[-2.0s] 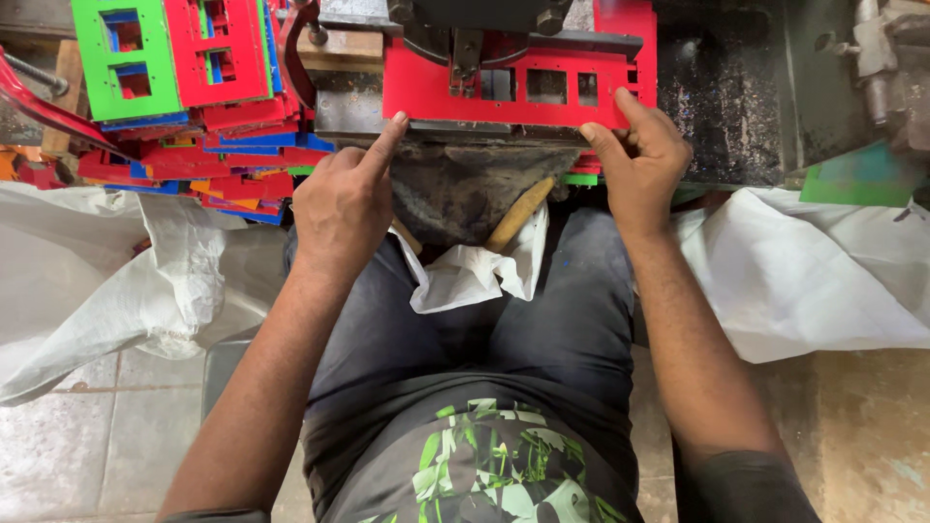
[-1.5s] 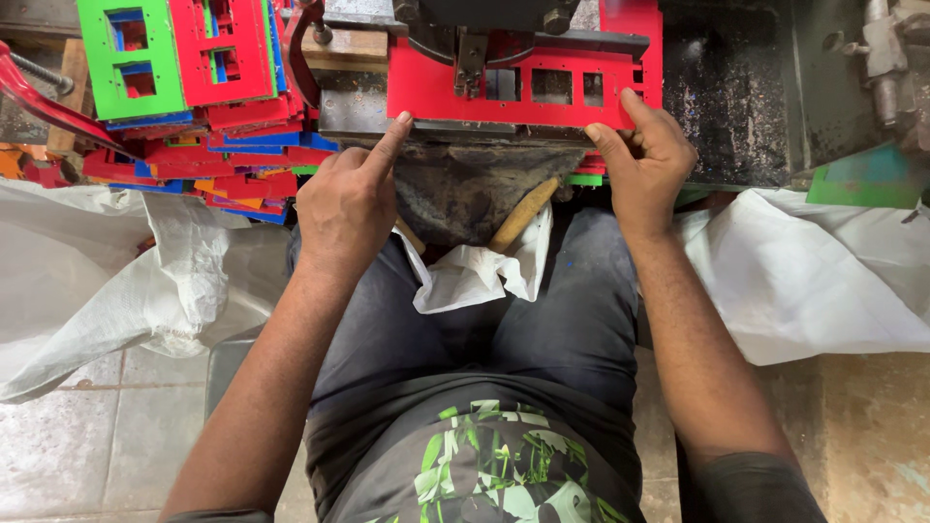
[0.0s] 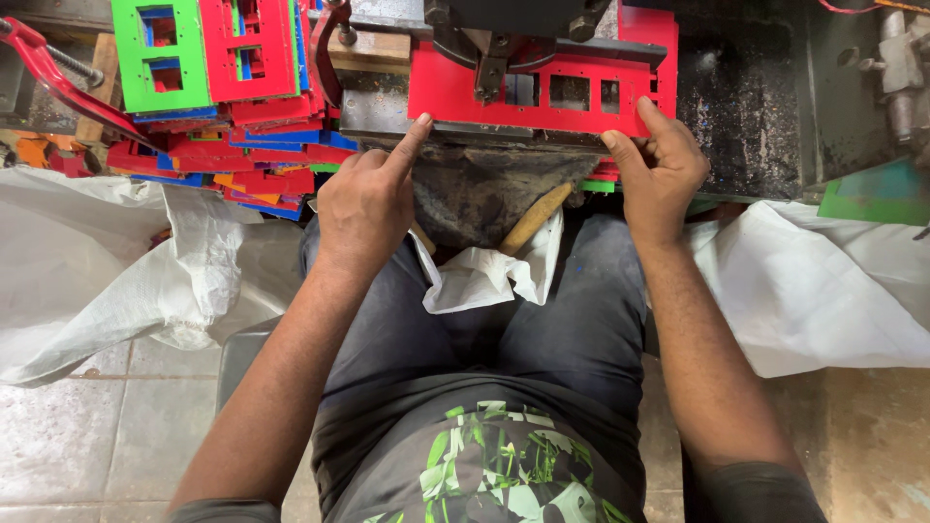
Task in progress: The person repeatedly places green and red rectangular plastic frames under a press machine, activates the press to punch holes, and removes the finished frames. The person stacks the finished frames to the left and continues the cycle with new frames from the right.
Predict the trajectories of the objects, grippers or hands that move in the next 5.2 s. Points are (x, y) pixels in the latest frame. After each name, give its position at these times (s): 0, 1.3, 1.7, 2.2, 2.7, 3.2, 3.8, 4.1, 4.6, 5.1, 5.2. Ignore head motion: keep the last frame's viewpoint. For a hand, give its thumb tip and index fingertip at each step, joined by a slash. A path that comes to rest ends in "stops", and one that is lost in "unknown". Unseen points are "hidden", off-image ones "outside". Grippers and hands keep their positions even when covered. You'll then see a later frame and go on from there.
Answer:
red plastic frame with cutouts: (529, 90) (531, 87) (533, 85) (531, 86) (532, 86) (497, 211) (226, 160) (147, 15) outside outside outside
red plastic frame with cutouts: (660, 73) (660, 73) (660, 73) (660, 73) (660, 73) (660, 73) (660, 73) (660, 73) (660, 73) (670, 88) (679, 87)
left hand: (399, 168)/(426, 116) (398, 166)/(427, 112) (400, 167)/(429, 112) (400, 166)/(427, 113) (401, 166)/(426, 112) (421, 270)/(396, 241) (319, 237)/(291, 196) (207, 47)/(123, 15) (211, 15)/(143, 10) (162, 16)/outside (160, 42)/outside
right hand: (608, 134)/(638, 103) (612, 132)/(640, 101) (631, 123)/(645, 97) (641, 112)/(649, 88) (660, 100)/(648, 86) (571, 306)/(569, 295) (352, 299)/(351, 271) (380, 320)/(371, 260) (690, 151)/(707, 130) (655, 141)/(674, 150) (662, 135)/(681, 145)

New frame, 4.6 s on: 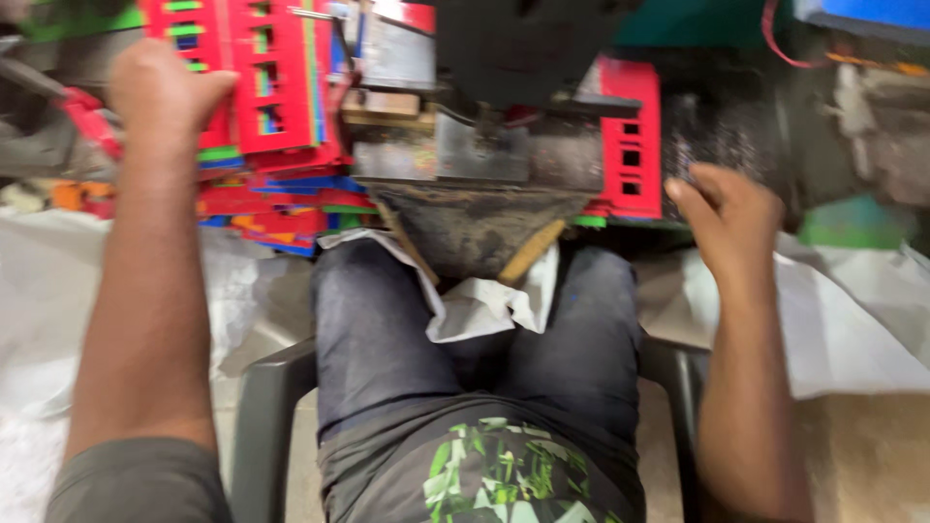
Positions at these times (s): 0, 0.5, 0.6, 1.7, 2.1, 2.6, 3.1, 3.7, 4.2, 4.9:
red plastic frame with cutouts: (192, 51) (194, 51) (196, 72) stops
red plastic frame with cutouts: (632, 139) (630, 138) (637, 136) (616, 199) (604, 149) (595, 144) (598, 144) (534, 136) (523, 134) (523, 136)
left hand: (238, 73)/(179, 70) (201, 79)/(172, 49) (199, 102)/(170, 63) (534, 200)/(538, 214) (509, 223)/(500, 160) (496, 218)/(501, 160) (492, 224)/(499, 168) (443, 213)/(448, 161) (427, 205)/(440, 161) (429, 203)/(442, 160)
right hand: (674, 189)/(690, 170) (644, 178)/(663, 186) (651, 172)/(670, 181) (690, 247)/(695, 213) (671, 190)/(686, 161) (663, 179)/(694, 141) (667, 181)/(697, 143) (603, 176)/(636, 143) (595, 172)/(625, 141) (597, 174)/(626, 145)

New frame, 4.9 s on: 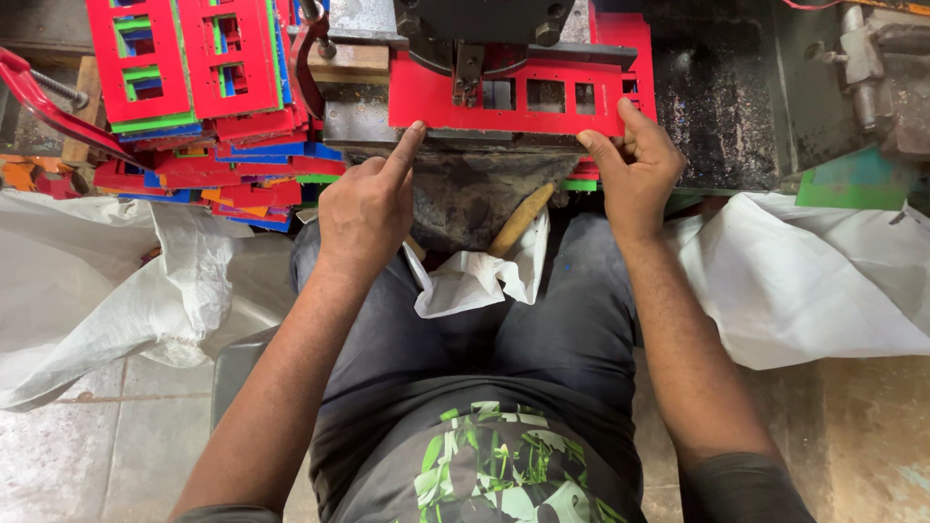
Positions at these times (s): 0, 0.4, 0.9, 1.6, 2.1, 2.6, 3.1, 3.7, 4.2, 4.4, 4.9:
red plastic frame with cutouts: (506, 93) (506, 94) (505, 94) (507, 94) (506, 92) (506, 92) (510, 89) (508, 87) (508, 88) (508, 93) (459, 254)
left hand: (407, 171)/(419, 122) (407, 170)/(418, 121) (407, 172)/(418, 122) (408, 170)/(420, 120) (407, 170)/(419, 120) (412, 170)/(419, 120) (413, 172)/(421, 119) (413, 173)/(421, 119) (412, 173)/(420, 121) (414, 172)/(420, 119) (335, 217)/(313, 216)
right hand: (586, 135)/(617, 103) (588, 134)/(618, 102) (588, 135)/(619, 101) (589, 136)/(620, 102) (589, 135)/(621, 101) (620, 112)/(627, 95) (623, 87)/(641, 59) (619, 76)/(643, 42) (614, 77)/(631, 45) (611, 83)/(619, 53) (573, 257)/(569, 238)

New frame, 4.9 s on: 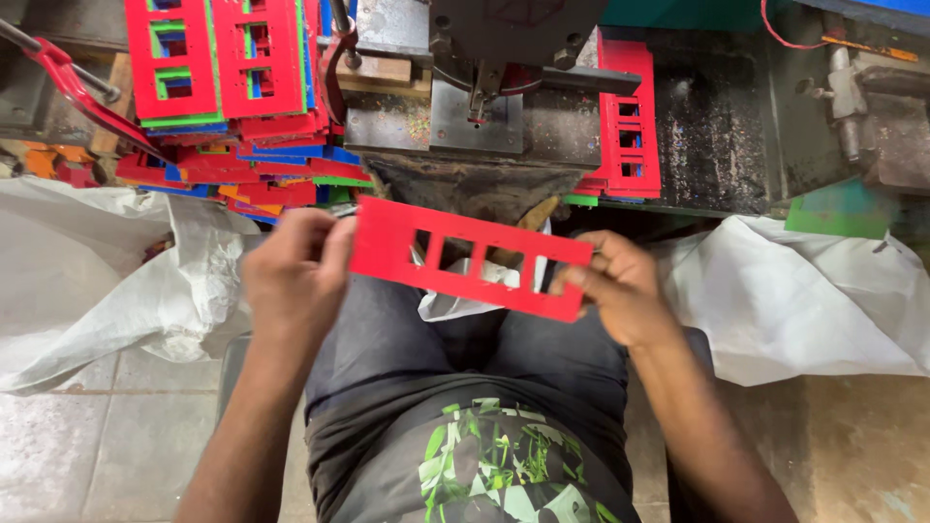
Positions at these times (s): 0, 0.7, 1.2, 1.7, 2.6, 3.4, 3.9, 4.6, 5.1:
red plastic frame with cutouts: (469, 259) (235, 39) outside (267, 25) stops
red plastic frame with cutouts: (629, 119) (629, 119) (629, 119) (627, 121) (653, 173) (605, 143) (596, 121) (587, 119) (515, 110)
left hand: (351, 219)/(330, 217) (297, 58)/(212, 29) (306, 27)/(244, 21) (281, 104)/(255, 79) (533, 190)/(536, 202) (494, 143)/(505, 157) (507, 186)/(499, 132) (485, 190)/(488, 131) (410, 175)/(416, 123)
right hand: (574, 268)/(570, 250) (375, 300)/(375, 230) (589, 261)/(599, 221) (638, 169)/(658, 177) (776, 143)/(783, 127) (672, 193)/(685, 151) (665, 164)/(678, 138) (657, 160)/(683, 127) (591, 156)/(620, 126)

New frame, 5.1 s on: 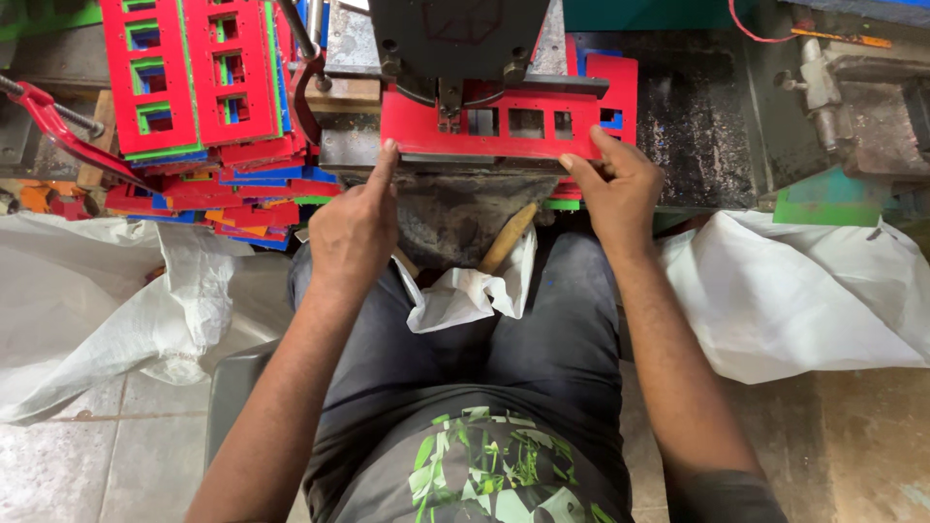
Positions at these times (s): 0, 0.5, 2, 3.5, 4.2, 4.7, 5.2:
left hand: (392, 190)/(393, 139) (388, 194)/(390, 143) (390, 195)/(390, 141) (391, 192)/(392, 141) (392, 187)/(385, 134) (374, 165)/(360, 140) (387, 142)/(377, 125)
right hand: (571, 161)/(598, 131) (566, 158)/(591, 128) (570, 157)/(595, 128) (570, 158)/(595, 131) (574, 156)/(597, 126) (606, 133)/(620, 106) (590, 106)/(617, 68)

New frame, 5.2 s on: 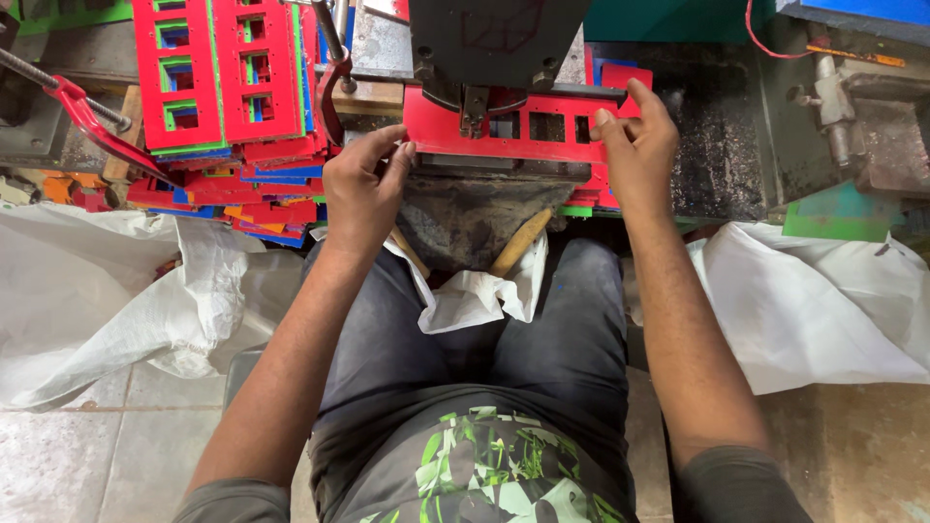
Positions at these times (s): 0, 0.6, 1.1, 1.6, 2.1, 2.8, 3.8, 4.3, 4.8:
red plastic frame with cutouts: (511, 123) (516, 177) (304, 155) (256, 28) (260, 51) stops
red plastic frame with cutouts: (625, 83) (625, 83) (625, 83) (625, 83) (625, 83) (916, 135) (621, 138) (597, 135) (596, 135)
left hand: (409, 144)/(400, 127) (406, 189)/(398, 176) (308, 187)/(260, 161) (300, 41)/(238, 38) (279, 142)/(250, 113) (440, 246)/(431, 234) (495, 186)/(481, 157) (482, 211)/(488, 151) (481, 211)/(487, 151)
right hand: (604, 114)/(631, 79) (611, 169)/(621, 145) (386, 252)/(384, 240) (443, 280)/(441, 246) (643, 169)/(669, 193) outside (653, 173)/(667, 145) (642, 170)/(672, 125) (642, 170)/(675, 127)

